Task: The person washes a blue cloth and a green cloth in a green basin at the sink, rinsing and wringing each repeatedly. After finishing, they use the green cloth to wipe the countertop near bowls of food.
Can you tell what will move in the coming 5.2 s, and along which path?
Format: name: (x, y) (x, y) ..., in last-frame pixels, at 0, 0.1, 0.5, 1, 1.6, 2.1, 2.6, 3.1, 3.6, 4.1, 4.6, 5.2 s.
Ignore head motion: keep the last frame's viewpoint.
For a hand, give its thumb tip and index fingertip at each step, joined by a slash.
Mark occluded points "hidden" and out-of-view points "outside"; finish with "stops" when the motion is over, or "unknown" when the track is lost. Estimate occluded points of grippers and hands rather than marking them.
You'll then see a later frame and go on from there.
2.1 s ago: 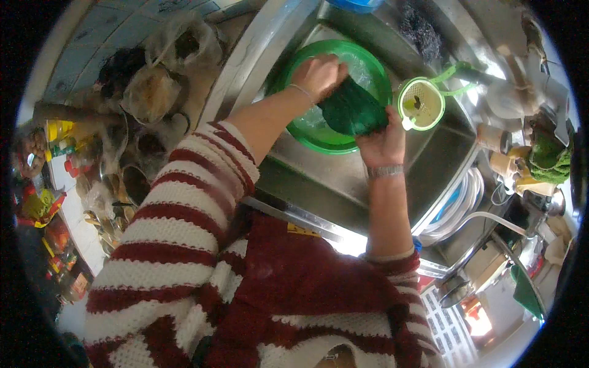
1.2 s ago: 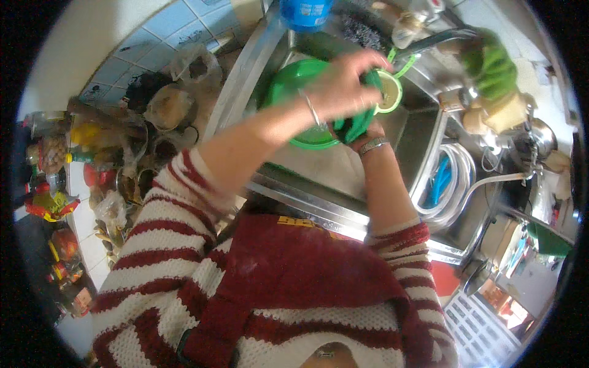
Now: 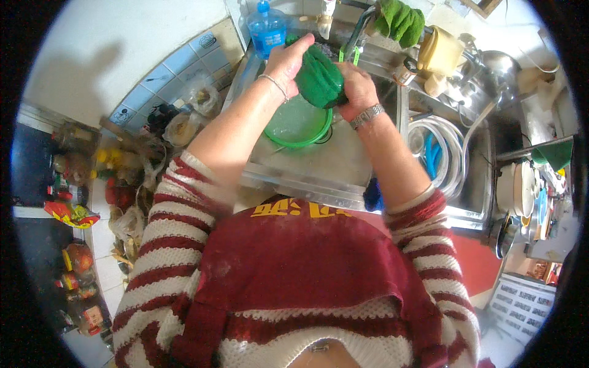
green cloth: (319, 78) (318, 80) (318, 107) (344, 116) (367, 87) (376, 90) (356, 69) (346, 75) (373, 113) (353, 74) (358, 74) (369, 124)
left hand: (315, 39)/(315, 47) (317, 43)/(319, 52) (336, 84)/(346, 92) (347, 96)/(348, 93) (346, 124)/(355, 121) (343, 118)/(346, 112) (362, 51)/(354, 51) (347, 52)/(339, 57) (362, 106)/(368, 104) (342, 53)/(344, 56) (381, 57)/(394, 67) (378, 121)/(369, 135)
right hand: (336, 64)/(329, 64) (330, 64)/(326, 62) (331, 100)/(323, 90) (373, 106)/(361, 94) (375, 68)/(347, 74) (372, 54)/(344, 70) (365, 60)/(360, 61) (376, 64)/(352, 66) (370, 76)/(357, 72) (360, 60)/(371, 53) (355, 71)/(350, 52) (328, 136)/(322, 126)

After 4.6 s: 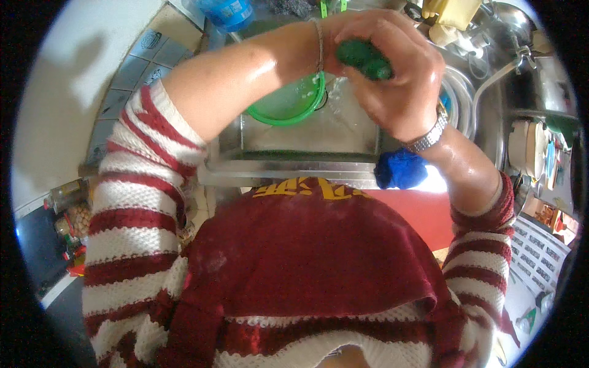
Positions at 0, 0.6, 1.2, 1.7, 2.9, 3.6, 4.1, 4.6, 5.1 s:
green cloth: (363, 59) (377, 108) (383, 133) (397, 153) (396, 152) (389, 152) (370, 143) (346, 125) (321, 109)
green plastic basin: (283, 87) (283, 87) (279, 85) (285, 77) (283, 81) (278, 72) (278, 72) (285, 81) (283, 79)
left hand: (393, 28)/(411, 41) (384, 90)/(374, 105) (255, 115)/(257, 119) (261, 85)/(256, 87) (262, 114)/(261, 110) outside (252, 51)/(253, 52) (264, 111)/(267, 114) (280, 100)/(288, 102)
right hand: (359, 58)/(349, 34) (327, 133)/(318, 122) (404, 118)/(406, 111) (417, 141)/(423, 135) (418, 138)/(426, 132) (413, 138)/(423, 132) (396, 127)/(403, 119) (377, 106)/(376, 105) (358, 96)/(343, 91)

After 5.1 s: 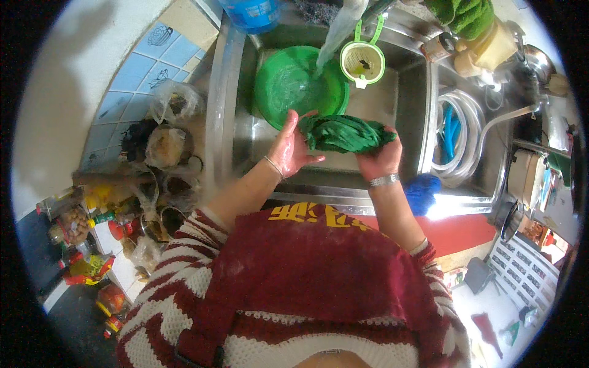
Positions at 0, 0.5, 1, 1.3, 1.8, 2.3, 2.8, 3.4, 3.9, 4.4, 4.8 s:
green cloth: (345, 134) (301, 108) (313, 80) (304, 89) (309, 93) (312, 95) (321, 98) (317, 89) (314, 83) (315, 98) (307, 94)
left hand: (303, 120)/(310, 120) (289, 92)/(283, 82) (299, 58)/(298, 50) (275, 82)/(267, 70) (292, 107)/(303, 88) (331, 114)/(330, 87) (309, 84)/(304, 77) (322, 102)/(315, 97) (355, 92)/(341, 87) (292, 90)/(287, 88) (290, 106)/(288, 91)
right hand: (385, 126)/(371, 119) (329, 104)/(318, 109) (324, 117)/(311, 124) (332, 117)/(321, 121) (317, 90)/(320, 90) (334, 83)/(318, 86) (333, 82)/(319, 81) (330, 82)/(314, 91) (331, 75)/(314, 73) (339, 77)/(330, 77) (403, 7)/outside

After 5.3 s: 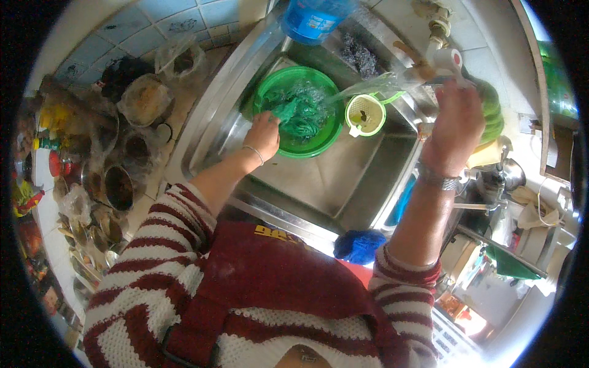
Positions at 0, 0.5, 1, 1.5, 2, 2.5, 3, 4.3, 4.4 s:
green cloth: (296, 114) (303, 117) (324, 131) (310, 122) (314, 127) (321, 116) (314, 120) (321, 111) (318, 109)
left hand: (273, 133)/(275, 120) (283, 116)/(285, 111) (347, 158)/(347, 145) (292, 107)/(288, 106) (312, 142)/(321, 136) (351, 136)/(351, 131) (300, 94)/(295, 96) (308, 90)/(307, 86) (301, 88)/(301, 84)
right hand: (450, 80)/(450, 78) (382, 117)/(381, 110) (325, 119)/(312, 116) (337, 124)/(329, 120) (325, 123)/(309, 119) (337, 121)/(328, 114) (341, 114)/(332, 108) (345, 105)/(332, 98) (348, 104)/(336, 97)

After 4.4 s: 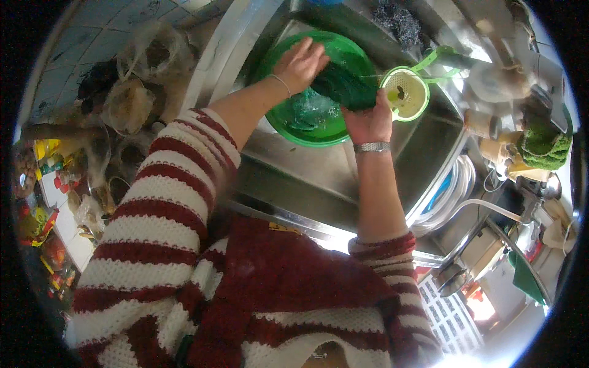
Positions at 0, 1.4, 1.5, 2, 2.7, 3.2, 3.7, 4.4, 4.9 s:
green cloth: (344, 86) (349, 105) (342, 95) (344, 106) (379, 183) (391, 147) (435, 246) (406, 227) (402, 235)
left hand: (321, 59)/(320, 53) (341, 66)/(336, 68) (320, 63)/(316, 62) (331, 113)/(345, 95) (422, 148)/(417, 147) (424, 122)/(429, 97) (436, 256)/(521, 190) (384, 221)/(402, 206) (367, 249)/(366, 253)
right hand: (383, 83)/(367, 71) (371, 93)/(356, 85) (377, 93)/(363, 82) (360, 100)/(342, 96) (440, 164)/(376, 149) (352, 190)/(365, 189) (449, 241)/(410, 247) (379, 244)/(389, 231) (402, 231)/(425, 225)

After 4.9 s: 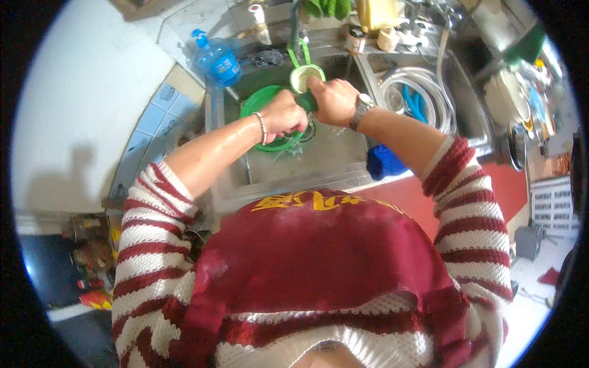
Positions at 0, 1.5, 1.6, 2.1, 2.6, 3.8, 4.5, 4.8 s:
green cloth: (306, 101) (311, 102) (316, 95) (329, 92) (348, 128) (350, 103) (344, 80) (340, 83)
left hand: (302, 125)/(296, 122) (282, 81)/(285, 75) (278, 72)/(281, 69) (299, 87)/(291, 96) (289, 90)/(315, 104) (280, 76)/(276, 71) (257, 61)/(255, 47) (253, 56)/(248, 55)
right hand: (318, 106)/(316, 89) (340, 99)/(334, 100) (350, 102)/(344, 101) (385, 67)/(381, 76) (416, 71)/(404, 76) (440, 94)/(444, 90) (435, 92)/(440, 78) (435, 85)/(431, 88)

